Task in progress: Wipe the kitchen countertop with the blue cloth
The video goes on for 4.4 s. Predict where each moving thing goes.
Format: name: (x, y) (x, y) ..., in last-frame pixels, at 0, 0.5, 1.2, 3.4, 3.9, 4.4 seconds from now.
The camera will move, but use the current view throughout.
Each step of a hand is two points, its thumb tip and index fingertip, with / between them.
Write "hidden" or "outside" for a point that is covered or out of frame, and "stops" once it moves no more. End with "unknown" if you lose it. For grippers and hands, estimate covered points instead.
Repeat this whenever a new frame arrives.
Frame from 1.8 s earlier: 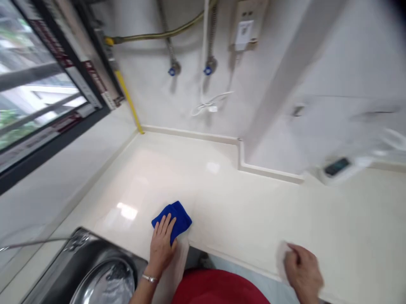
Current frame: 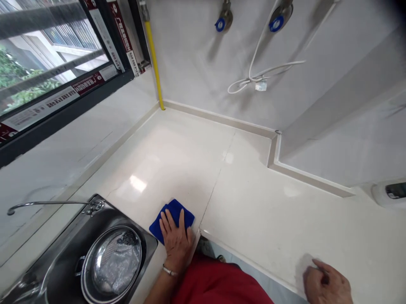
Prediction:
blue cloth: (171, 221) (131, 194) (158, 203) (150, 135) (200, 151) (203, 200)
left hand: (183, 228)/(179, 212) (142, 194)/(129, 185) (167, 211)/(160, 195) (161, 133)/(149, 129) (209, 158)/(204, 145) (205, 210)/(208, 195)

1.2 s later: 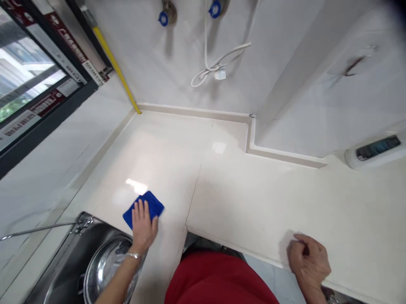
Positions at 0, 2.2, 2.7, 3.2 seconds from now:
blue cloth: (143, 210) (128, 144) (179, 151) (186, 199)
left hand: (154, 216)/(144, 202) (139, 140)/(127, 138) (189, 155)/(182, 144) (190, 208)/(189, 193)

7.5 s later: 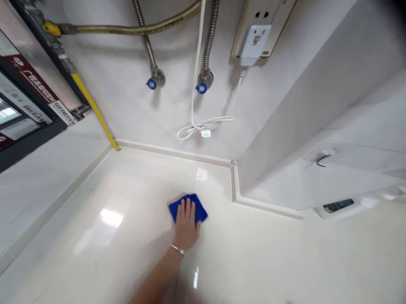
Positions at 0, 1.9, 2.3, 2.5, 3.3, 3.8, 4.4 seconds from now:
blue cloth: (188, 209) hidden (209, 168) (221, 169) (254, 247) (205, 246) (187, 173)

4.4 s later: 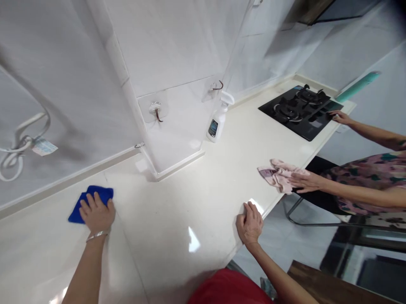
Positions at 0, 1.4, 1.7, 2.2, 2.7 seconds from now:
blue cloth: (91, 204) hidden (10, 268) (128, 219) (218, 200)

